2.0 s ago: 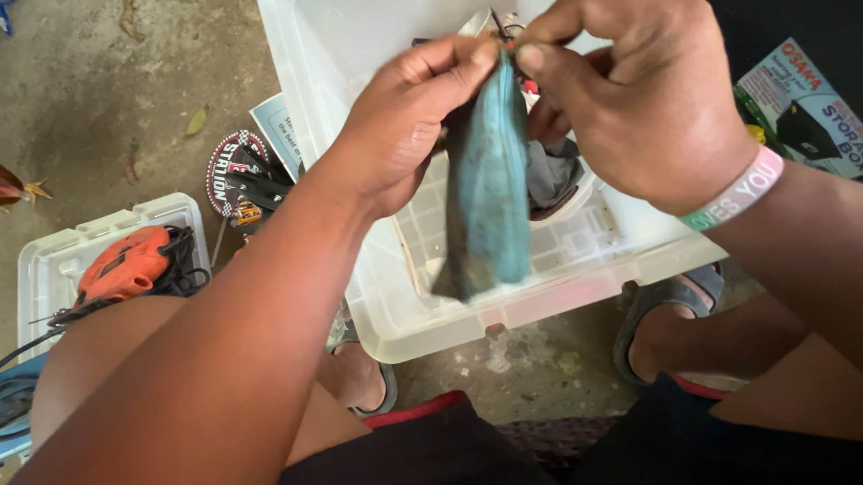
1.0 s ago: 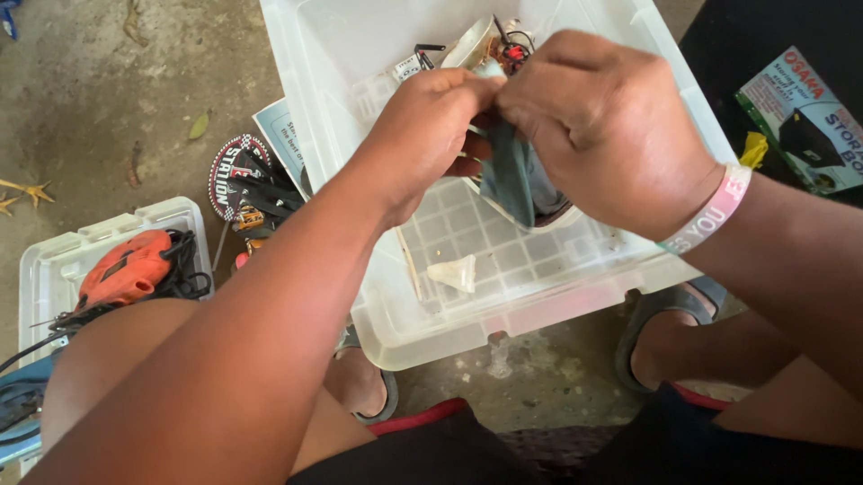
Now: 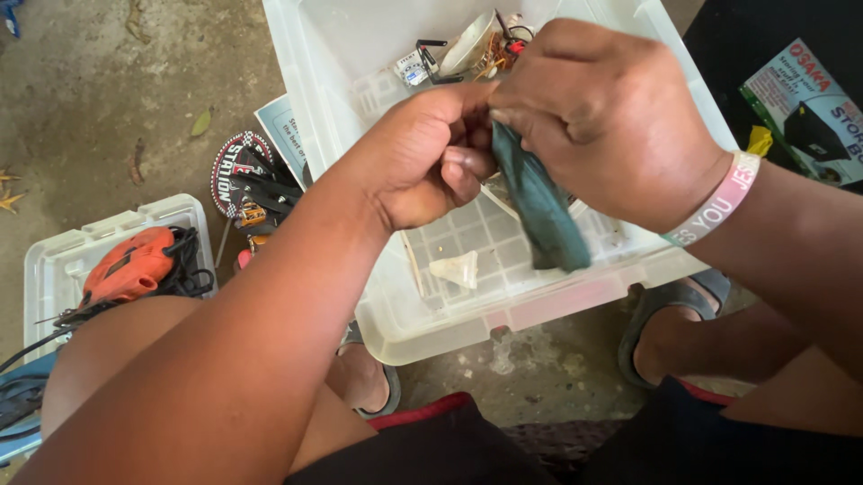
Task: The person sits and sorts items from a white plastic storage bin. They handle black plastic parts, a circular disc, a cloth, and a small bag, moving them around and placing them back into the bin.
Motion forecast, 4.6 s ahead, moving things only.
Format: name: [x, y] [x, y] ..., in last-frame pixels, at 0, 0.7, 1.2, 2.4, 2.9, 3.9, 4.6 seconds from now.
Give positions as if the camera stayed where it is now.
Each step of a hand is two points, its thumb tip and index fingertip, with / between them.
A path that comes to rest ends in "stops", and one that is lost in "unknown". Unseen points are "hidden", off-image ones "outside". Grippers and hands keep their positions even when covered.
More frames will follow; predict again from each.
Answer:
stained teal cloth pouch: [534, 195] [475, 148] [494, 183] [492, 124] [515, 175] [492, 158] [511, 169]
left hand: [498, 83]/[481, 117] [485, 61]/[501, 54] [488, 54]/[500, 84] [493, 84]/[493, 84] [525, 107]/[516, 116] [510, 122]/[492, 122] [516, 138]/[504, 145]
right hand: [524, 106]/[507, 102] [532, 52]/[520, 59] [526, 42]/[513, 43] [519, 70]/[517, 73] [523, 78]/[519, 92] [512, 105]/[512, 105] [513, 113]/[520, 122]

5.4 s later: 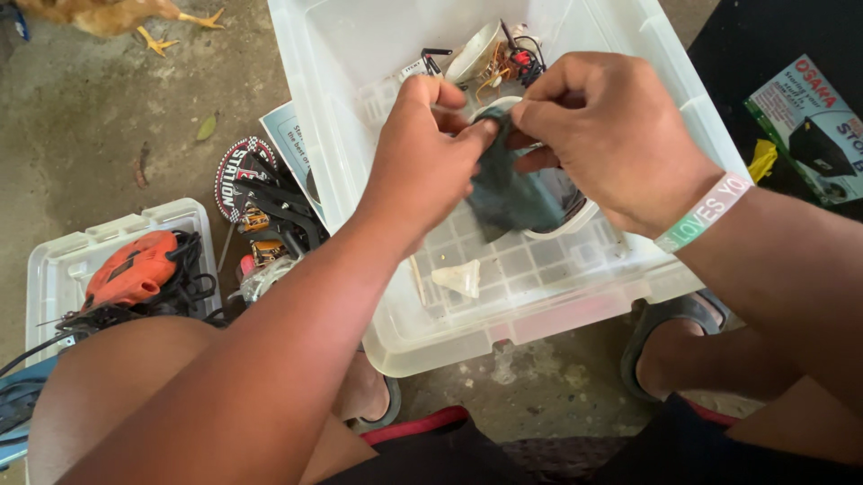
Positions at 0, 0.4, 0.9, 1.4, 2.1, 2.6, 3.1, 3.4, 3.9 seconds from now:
stained teal cloth pouch: [507, 182] [500, 180] [483, 122] [496, 158] [469, 149] [477, 178] [519, 199] [494, 195] [514, 199]
left hand: [492, 122]/[465, 116] [501, 91]/[483, 148] [477, 90]/[501, 141] [473, 95]/[494, 136] [444, 53]/[441, 90] [472, 58]/[471, 83] [487, 74]/[507, 99] [502, 83]/[504, 96] [478, 68]/[500, 97]
right hand: [519, 106]/[524, 117] [510, 129]/[520, 122] [515, 133]/[514, 121] [504, 130]/[512, 132] [523, 83]/[509, 103] [540, 62]/[515, 68] [514, 59]/[505, 60] [514, 56]/[505, 57] [505, 82]/[492, 66]

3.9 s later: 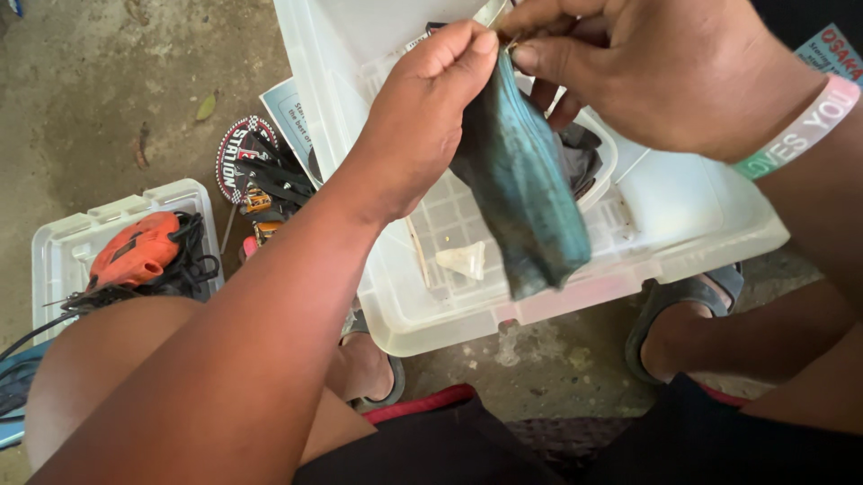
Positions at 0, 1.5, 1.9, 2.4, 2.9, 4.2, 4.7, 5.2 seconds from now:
stained teal cloth pouch: [523, 178] [494, 115] [469, 84] [391, 156] [325, 237] [290, 125] stops
dark gray drawstring bag: [577, 159] [577, 159] [577, 159] [577, 159] [577, 159] [556, 151] [561, 133] [507, 81]
left hand: [488, 37]/[510, 70] [470, 80]/[466, 99] [401, 12]/[426, 79] [345, 115]/[336, 127] [175, 80]/[189, 94] [483, 214]/[473, 190] [481, 199]/[468, 180] [495, 102]/[473, 93]
right hand: [517, 52]/[502, 35] [514, 80]/[489, 95] [486, 104]/[506, 132] [426, 175]/[451, 193] [357, 261]/[351, 258] [546, 187]/[559, 188] [574, 122]/[581, 133] [560, 59]/[527, 78]

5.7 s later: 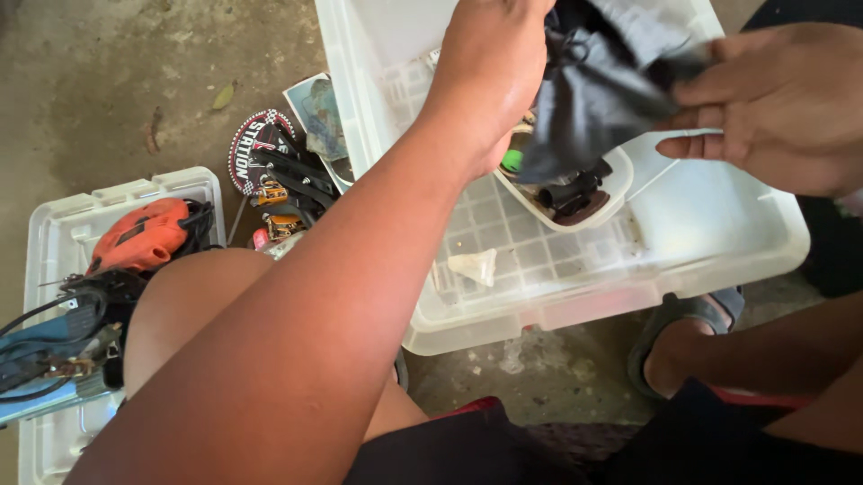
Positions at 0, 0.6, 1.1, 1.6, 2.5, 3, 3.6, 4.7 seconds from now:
dark gray drawstring bag: [600, 88] [602, 142] [597, 96] [595, 100] [599, 77] [610, 87] [595, 85] [586, 74]
left hand: outside/[538, 27] [539, 125]/[554, 71] [572, 54]/[580, 34] [520, 118]/[575, 55] [572, 98]/[578, 29] [594, 101]/[562, 4] [584, 51]/[555, 52] [544, 1]/[554, 29]
right hand: [673, 75]/[653, 55] [635, 70]/[607, 65] [653, 96]/[637, 63] [602, 153]/[609, 49] [638, 86]/[629, 44] [634, 38]/[620, 40] [621, 52]/[604, 40] [590, 58]/[623, 20]

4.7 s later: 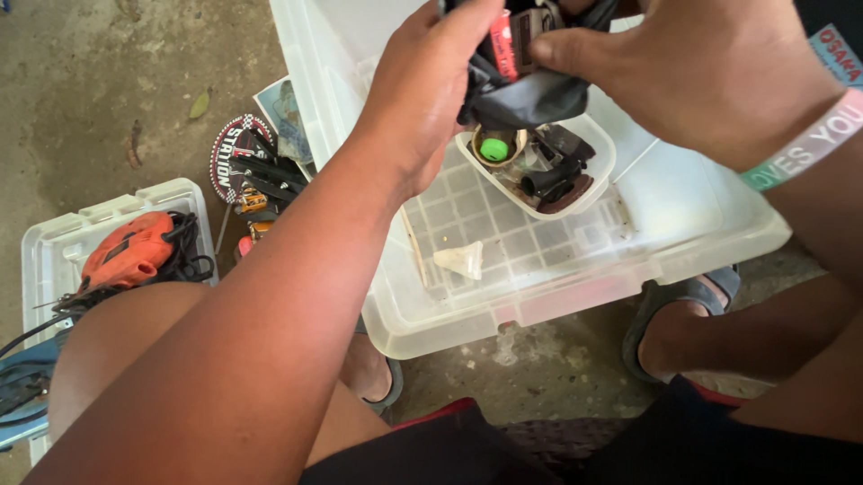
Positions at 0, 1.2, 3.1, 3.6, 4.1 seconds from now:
dark gray drawstring bag: [529, 65] [517, 68] [533, 62] [531, 65] [547, 65]
left hand: outside/[507, 16] outside [470, 40]/[473, 43] [478, 47]/[478, 48] [548, 44]/[549, 17]
right hand: [540, 45]/[572, 2] [540, 77]/[536, 63] [523, 106]/[562, 30] [518, 103]/[554, 44] [581, 77]/[555, 31]

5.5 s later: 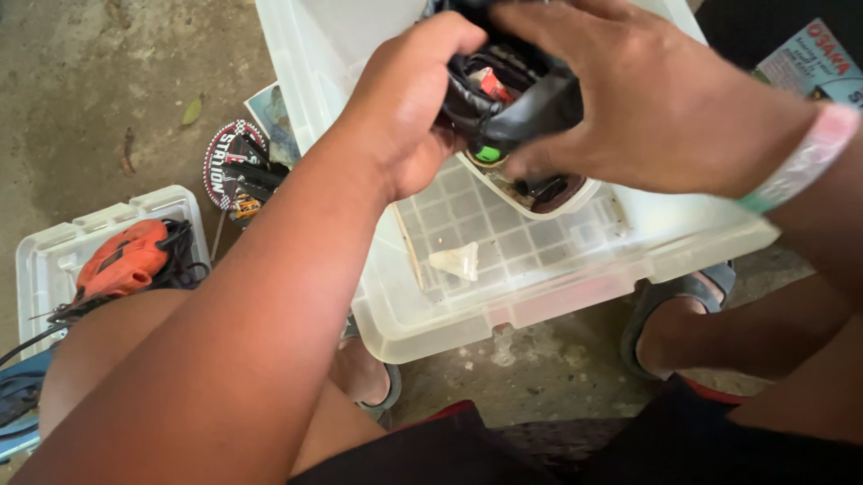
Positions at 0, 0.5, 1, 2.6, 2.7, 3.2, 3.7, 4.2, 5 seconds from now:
dark gray drawstring bag: [512, 88] [549, 57] [484, 58] [505, 133] [509, 137] [701, 16] outside hidden hidden
right hand: [522, 109]/[514, 14] [608, 28]/outside [604, 18]/[590, 17] outside outside outside outside unknown

